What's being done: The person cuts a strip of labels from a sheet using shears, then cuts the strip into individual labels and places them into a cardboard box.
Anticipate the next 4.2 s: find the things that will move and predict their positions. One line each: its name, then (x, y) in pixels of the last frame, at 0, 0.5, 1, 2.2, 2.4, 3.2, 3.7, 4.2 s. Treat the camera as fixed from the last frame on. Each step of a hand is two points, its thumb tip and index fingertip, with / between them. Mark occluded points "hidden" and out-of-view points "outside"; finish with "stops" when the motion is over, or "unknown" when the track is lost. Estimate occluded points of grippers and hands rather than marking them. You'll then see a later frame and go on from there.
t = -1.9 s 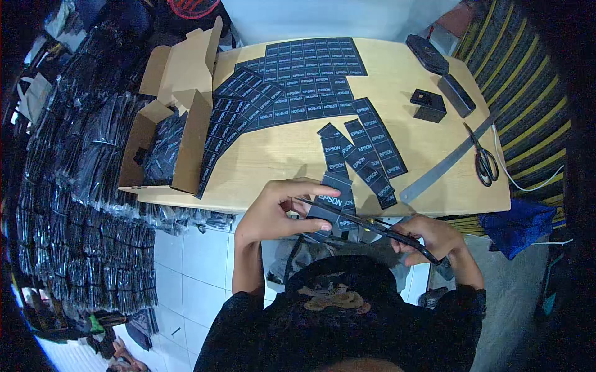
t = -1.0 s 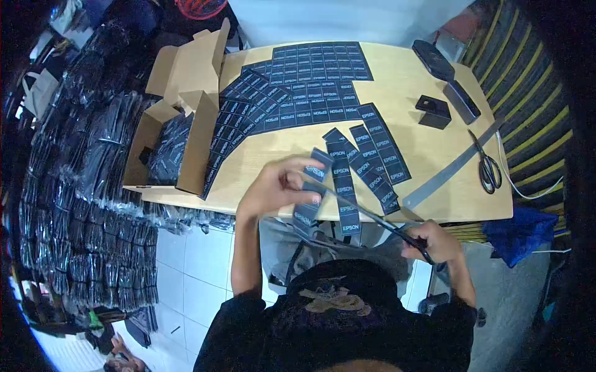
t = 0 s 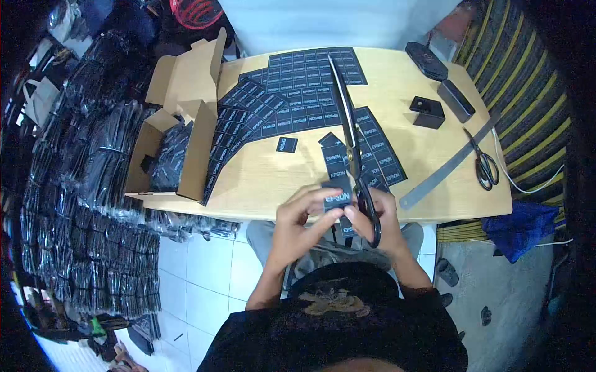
large black shears: (355, 163) (379, 226) (378, 233) (377, 232) (379, 230) (335, 176) (367, 184) (375, 237)
black EPSON label strip: (337, 203) (309, 197) (322, 226) (325, 223) (316, 223) (323, 205) (311, 192) (306, 224)
left hand: (341, 219)/(338, 194) (316, 211)/(309, 172) (325, 238)/(337, 204) (325, 235)/(338, 201) (322, 229)/(332, 190) (328, 210)/(289, 150) (316, 198)/(305, 171) (310, 225)/(315, 191)
right hand: (346, 212)/(355, 213) (400, 277)/(395, 244) (409, 281)/(400, 256) (401, 265)/(408, 253) (402, 266)/(411, 253) (333, 224)/(332, 215) (360, 239)/(350, 215) (403, 285)/(390, 257)

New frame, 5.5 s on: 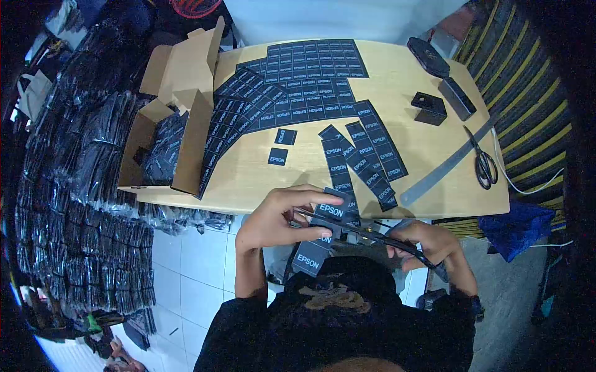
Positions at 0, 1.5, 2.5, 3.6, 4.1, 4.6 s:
large black shears: (372, 235) (348, 191) (380, 203) (374, 235) stops
black EPSON label strip: (320, 233) (304, 216) (309, 190) (335, 216) stops
left hand: (326, 233)/(341, 200) (308, 206)/(291, 162) (314, 209)/(302, 175) (332, 231)/(341, 197) stops
right hand: (399, 273)/(395, 255) (350, 249)/(352, 232) (384, 268)/(376, 235) (400, 279)/(396, 260) (397, 275)/(399, 260) (397, 269)/(404, 260)

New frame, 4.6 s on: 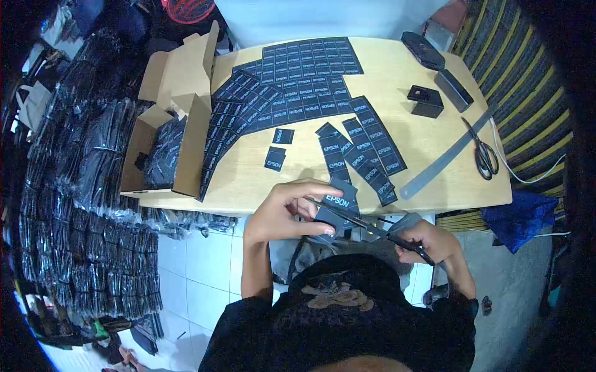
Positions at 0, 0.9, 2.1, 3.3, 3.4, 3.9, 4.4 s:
large black shears: (374, 230) (383, 217) (392, 197) (395, 176) (392, 182) (402, 237) (395, 239)
black EPSON label strip: (333, 210) (286, 157) hidden hidden hidden hidden hidden
black EPSON label strip: (337, 171) (337, 171) (356, 180) (385, 195) (390, 193) (374, 195) (373, 224)
single black EPSON label: (283, 137) (274, 148) hidden hidden hidden hidden hidden
left hand: (329, 231)/(337, 193) (294, 169)/(294, 147) (342, 183)/(332, 153) (365, 213)/(360, 188) (357, 211)/(355, 184) (344, 223)/(350, 181) (351, 241)/(366, 202)
right hand: (398, 263)/(405, 254) (403, 257)/(408, 250) (384, 250)/(389, 241) (372, 223)/(374, 224) (379, 236)/(379, 226) (428, 291)/(417, 256) (423, 284)/(418, 260)

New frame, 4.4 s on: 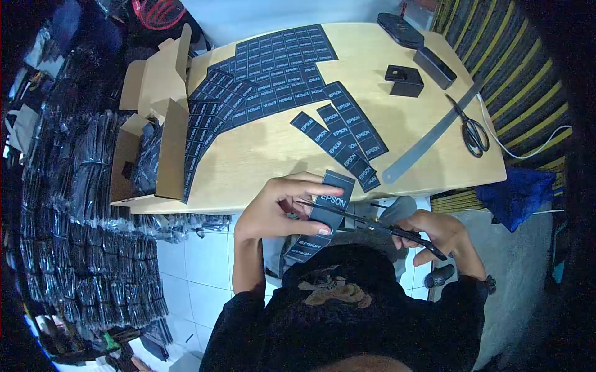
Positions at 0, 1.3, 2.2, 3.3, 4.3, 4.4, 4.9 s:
large black shears: (376, 226) (373, 223) (344, 150) (373, 221) (369, 222) stops
black EPSON label strip: (325, 216) (327, 206) (327, 202) (305, 211) (315, 214) stops
left hand: (325, 232)/(337, 190) (324, 227)/(333, 183) (332, 206)/(297, 146) (308, 220)/(315, 182) (315, 225)/(329, 192) (316, 227)/(331, 193) (318, 225)/(330, 188)
right hand: (410, 273)/(403, 247) (402, 261)/(406, 246) (333, 204)/(343, 205) (403, 266)/(395, 242) (400, 262)/(398, 244) stops

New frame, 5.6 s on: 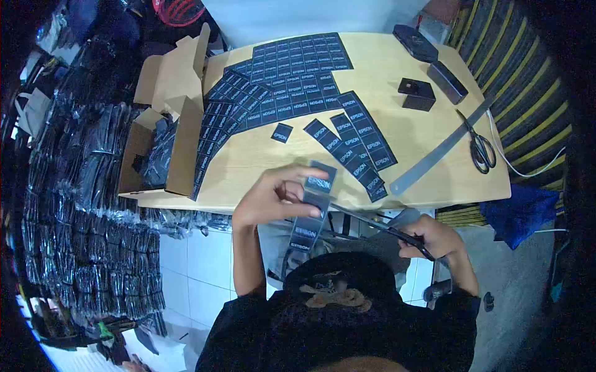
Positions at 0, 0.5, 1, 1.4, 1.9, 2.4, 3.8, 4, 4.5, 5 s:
large black shears: (382, 227) (364, 194) (331, 157) (325, 155) (343, 148) (377, 179) (374, 238) (374, 237) (375, 235) (383, 216)
black EPSON label strip: (312, 206) (285, 194) (302, 189) (320, 185) (330, 183) (307, 191) (319, 235) (319, 235) (319, 232) (300, 193)
single black EPSON label: hidden (258, 142) (291, 149) stops
left hand: (314, 215)/(323, 176) (291, 182)/(263, 130) (303, 174)/(283, 132) (323, 191)/(296, 137) (335, 195)/(336, 172) (314, 200)/(303, 164) (322, 246)/(337, 211) (322, 248)/(337, 207) (322, 250)/(335, 203) (307, 192)/(307, 154)
right hand: (399, 259)/(410, 249) (375, 244)/(377, 230) (326, 198)/(332, 188) (322, 198)/(328, 194) (336, 195)/(336, 187) (381, 253)/(372, 213) (401, 282)/(398, 259) (400, 280)/(400, 258) (399, 274)/(405, 259) (404, 257)/(411, 245)

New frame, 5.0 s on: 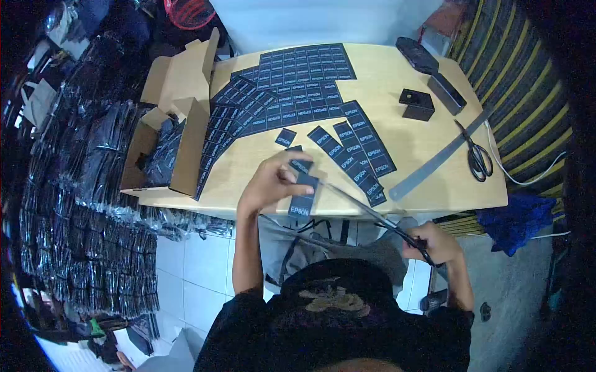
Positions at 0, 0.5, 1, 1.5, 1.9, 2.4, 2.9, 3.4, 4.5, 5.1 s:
large black shears: (382, 219) (356, 186) (361, 159) (377, 225) (375, 238) (371, 235) (371, 234) (381, 223) (384, 224) (382, 215)
black EPSON label strip: (303, 195) (310, 197) (341, 200) (310, 191) (326, 214) (328, 216) (328, 215) (304, 176) hidden hidden
single black EPSON label: (301, 165) (292, 159) (283, 154) (283, 154) (283, 154) (283, 154) (283, 154) (283, 154) hidden hidden
left hand: (309, 194)/(310, 158) (313, 194)/(290, 139) (345, 220)/(346, 196) (317, 214)/(310, 178) (323, 238)/(334, 204) (326, 242)/(337, 206) (324, 241)/(338, 198) (310, 194)/(311, 167) (250, 138)/(252, 136) (211, 132)/(200, 114)
right hand: (402, 260)/(409, 248) (352, 238)/(355, 218) (348, 211)/(357, 215) (396, 275)/(389, 248) (400, 280)/(394, 256) (401, 277)/(396, 259) (396, 270)/(400, 259) (406, 260)/(412, 254) (398, 265)/(404, 262) (395, 264)/(400, 260)

